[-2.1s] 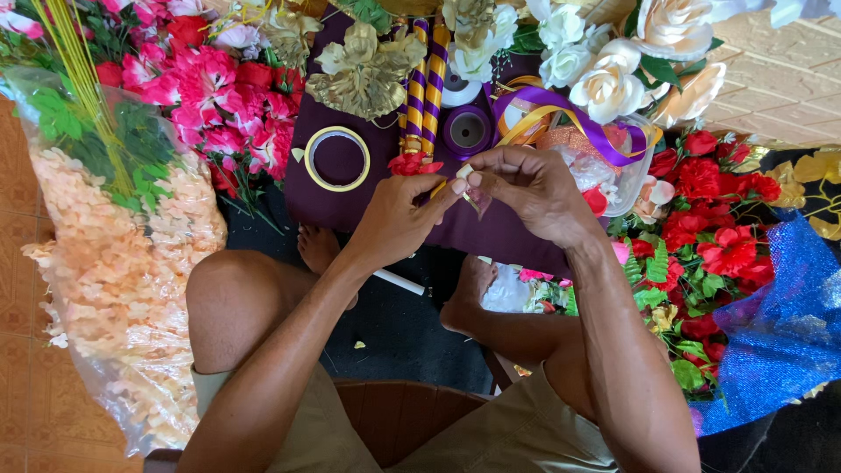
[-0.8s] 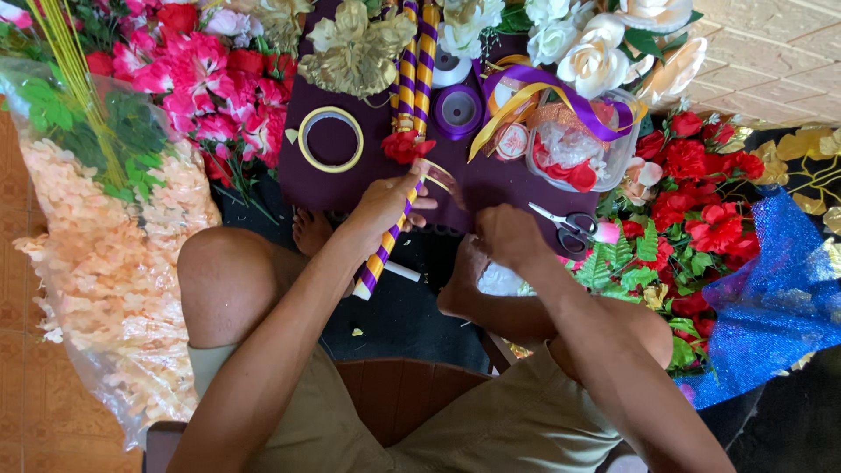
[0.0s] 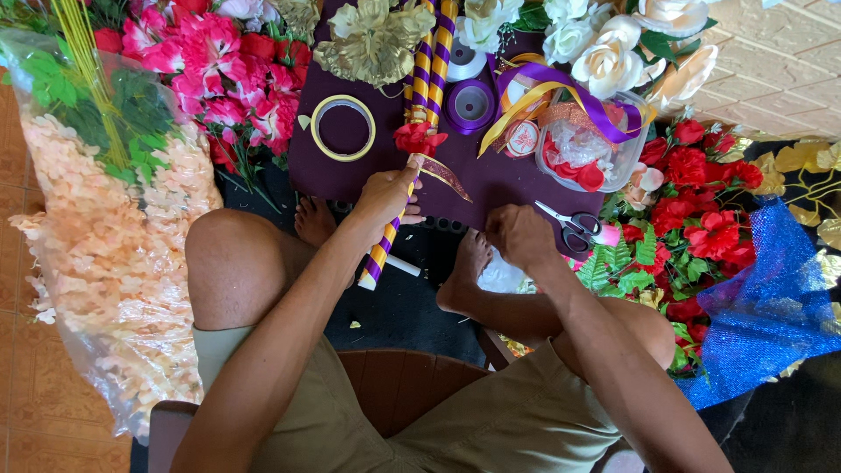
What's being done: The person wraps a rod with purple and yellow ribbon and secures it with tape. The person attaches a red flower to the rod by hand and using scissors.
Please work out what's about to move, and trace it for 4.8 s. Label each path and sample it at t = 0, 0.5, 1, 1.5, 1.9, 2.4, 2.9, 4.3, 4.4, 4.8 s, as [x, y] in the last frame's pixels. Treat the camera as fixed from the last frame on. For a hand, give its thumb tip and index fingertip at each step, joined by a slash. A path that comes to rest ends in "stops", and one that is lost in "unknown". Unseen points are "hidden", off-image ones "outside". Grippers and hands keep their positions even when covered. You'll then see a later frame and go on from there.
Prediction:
purple and yellow striped rod: [390, 226] [394, 224] [410, 224] [409, 220] [412, 215] [403, 210] [405, 222] [403, 214] [403, 213] [444, 194]
short red ribbon strip with gold edges: [445, 175] [445, 171] [461, 158] [459, 154] [465, 151] [475, 193] [479, 220] [478, 206] [478, 206] [483, 198]
left hand: [419, 155]/[423, 182] [418, 154]/[423, 181] [442, 150]/[446, 180] [439, 144]/[443, 172] [440, 144]/[449, 164] [464, 193]/[457, 207] [472, 217]/[455, 230] [471, 202]/[455, 217] [470, 200]/[457, 216] [479, 193]/[463, 216]
right hand: [497, 235]/[493, 233] [502, 208]/[505, 206] [466, 207]/[460, 193] [462, 200]/[460, 189] [468, 187]/[468, 182] [507, 189]/[504, 184] [480, 217]/[478, 211] [478, 206]/[465, 187] [481, 204]/[469, 187] [484, 200]/[470, 183]

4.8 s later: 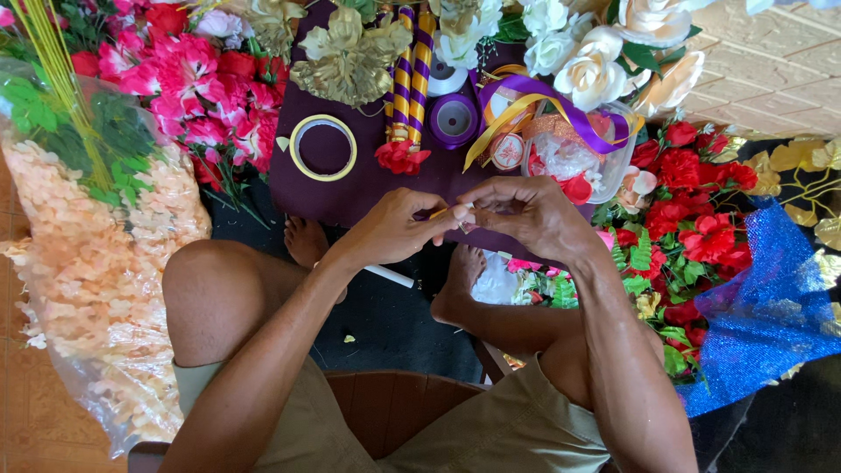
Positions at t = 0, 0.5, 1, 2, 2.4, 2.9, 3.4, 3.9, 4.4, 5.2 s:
purple and yellow striped rod: [427, 215] [440, 219] [414, 245] [420, 246] [419, 245] [416, 246] [413, 241] [415, 247] [421, 258] [421, 260]
short red ribbon strip with gold edges: [467, 219] [475, 202] [466, 189] [467, 188] [465, 187] [463, 181] [461, 178] [457, 172] [463, 181] [463, 190]
left hand: [462, 214]/[448, 236] [464, 182]/[458, 215] [461, 174]/[464, 204] [460, 173]/[464, 201] [457, 171]/[464, 201] [460, 166]/[452, 212] [441, 153]/[446, 206] [436, 147]/[442, 203] [443, 163]/[442, 214] [446, 173]/[447, 229]
right hand: [467, 222]/[453, 204] [465, 199]/[455, 172] [464, 181]/[452, 169] [463, 184]/[453, 168] [458, 189]/[452, 172] [454, 186]/[451, 167] [470, 170]/[471, 188] [466, 169]/[475, 186] [470, 174]/[478, 192] [469, 184]/[462, 191]

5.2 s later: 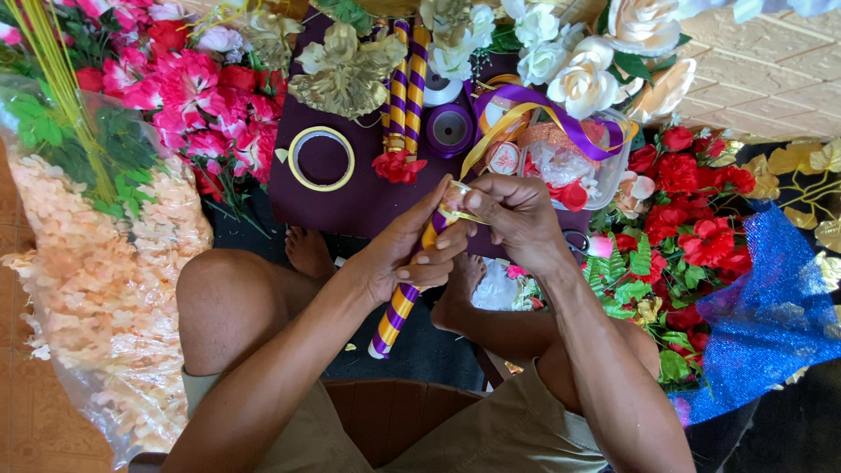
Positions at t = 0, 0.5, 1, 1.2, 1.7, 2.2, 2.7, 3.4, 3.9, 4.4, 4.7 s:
purple and yellow striped rod: [417, 269] [440, 267] [424, 253] [420, 255] [418, 257] [417, 259] [422, 262] [412, 255] [416, 259] [415, 265] [412, 268]
short red ribbon strip with gold edges: [457, 200] [465, 192] [462, 188] [458, 188] [452, 183] stops
left hand: [440, 183]/[442, 239] [453, 179]/[474, 227] [451, 182]/[460, 176] [446, 176]/[460, 183] [434, 169]/[452, 197] [436, 172]/[462, 186] [444, 175]/[461, 194] [423, 167]/[443, 204] [427, 164]/[447, 203] [430, 169]/[444, 206] [433, 176]/[439, 214]
right hand: [463, 194]/[456, 201] [470, 186]/[469, 193] [461, 185]/[464, 192] [454, 181]/[458, 191] [459, 175]/[461, 189] [457, 176]/[468, 183] [462, 175]/[457, 187] [465, 182]/[465, 195] [463, 182]/[467, 197] [460, 181]/[463, 197] [460, 188]/[459, 203]

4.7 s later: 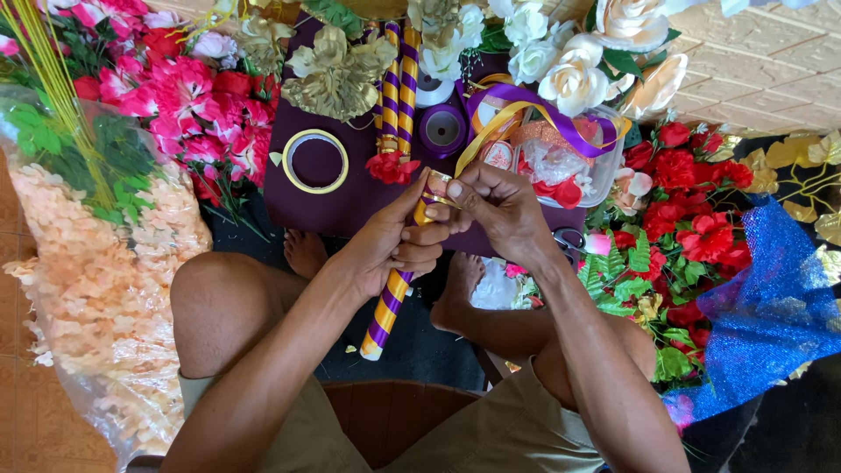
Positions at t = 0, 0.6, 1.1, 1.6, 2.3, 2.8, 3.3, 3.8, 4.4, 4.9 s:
left hand: [424, 175]/[431, 212] [427, 168]/[446, 220] [442, 164]/[449, 220] [408, 192]/[428, 214] [412, 191]/[422, 217] [415, 171]/[414, 226] [419, 171]/[414, 226] [423, 167]/[440, 221] [413, 188]/[427, 215] [418, 184]/[427, 217]
right hand: [451, 187]/[451, 202] [447, 185]/[435, 184] [441, 184]/[433, 185] [442, 181]/[441, 207] [442, 180]/[444, 214] [443, 183]/[440, 214] [444, 181]/[430, 205] [430, 183]/[432, 213] [438, 185]/[439, 202] [441, 182]/[437, 199]

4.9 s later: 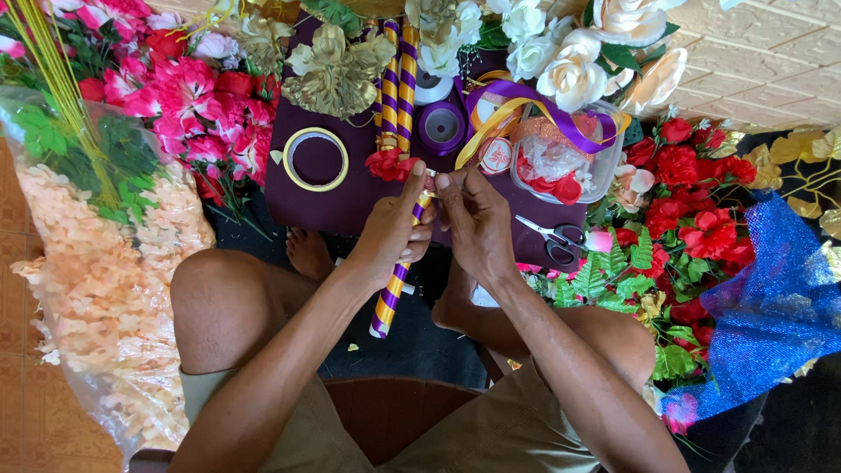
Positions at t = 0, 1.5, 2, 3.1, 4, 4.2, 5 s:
short red ribbon strip with gold edges: [431, 181] hidden [425, 191] [401, 165] [422, 195] [417, 194] [415, 195]
left hand: [417, 181]/[427, 214] [397, 200]/[430, 213] [399, 199]/[423, 216] [385, 155]/[406, 192] [416, 195]/[425, 225] [406, 187]/[419, 221] [409, 184]/[419, 221]
right hand: [439, 178]/[435, 196] [426, 184]/[425, 213] [422, 190]/[419, 213] [508, 251]/[518, 249] [499, 250]/[492, 245] [501, 251]/[493, 248] [501, 264]/[497, 264]

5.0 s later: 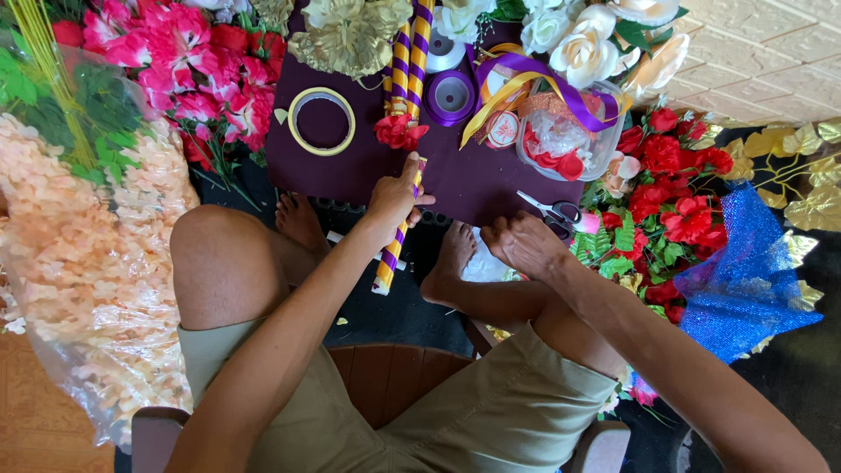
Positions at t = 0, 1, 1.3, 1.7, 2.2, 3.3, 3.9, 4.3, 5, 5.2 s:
purple and yellow striped rod: [401, 227] [409, 226] [419, 209] [430, 209] [434, 209] [428, 208] [429, 214] [422, 222] stops
short red ribbon strip with gold edges: [419, 166] [434, 158] [438, 124] [446, 128] [446, 127] [446, 131] [449, 134] [447, 138] [453, 136] [455, 136]
left hand: [413, 154]/[422, 192] [438, 146]/[439, 193] [420, 123]/[439, 172] [433, 119]/[451, 174] [436, 124]/[452, 176] [437, 123]/[451, 176] [441, 124]/[453, 181] [430, 137]/[442, 178] [441, 122]/[448, 178] [445, 123]/[452, 177]
right hand: [499, 239]/[494, 239] [498, 232]/[491, 220] [492, 128]/[491, 126] [457, 127]/[457, 132] [446, 126]/[450, 130] [452, 134]/[449, 138] [447, 142]/[439, 146] [456, 141]/[445, 148] [461, 137]/[444, 146] [462, 130]/[449, 133]

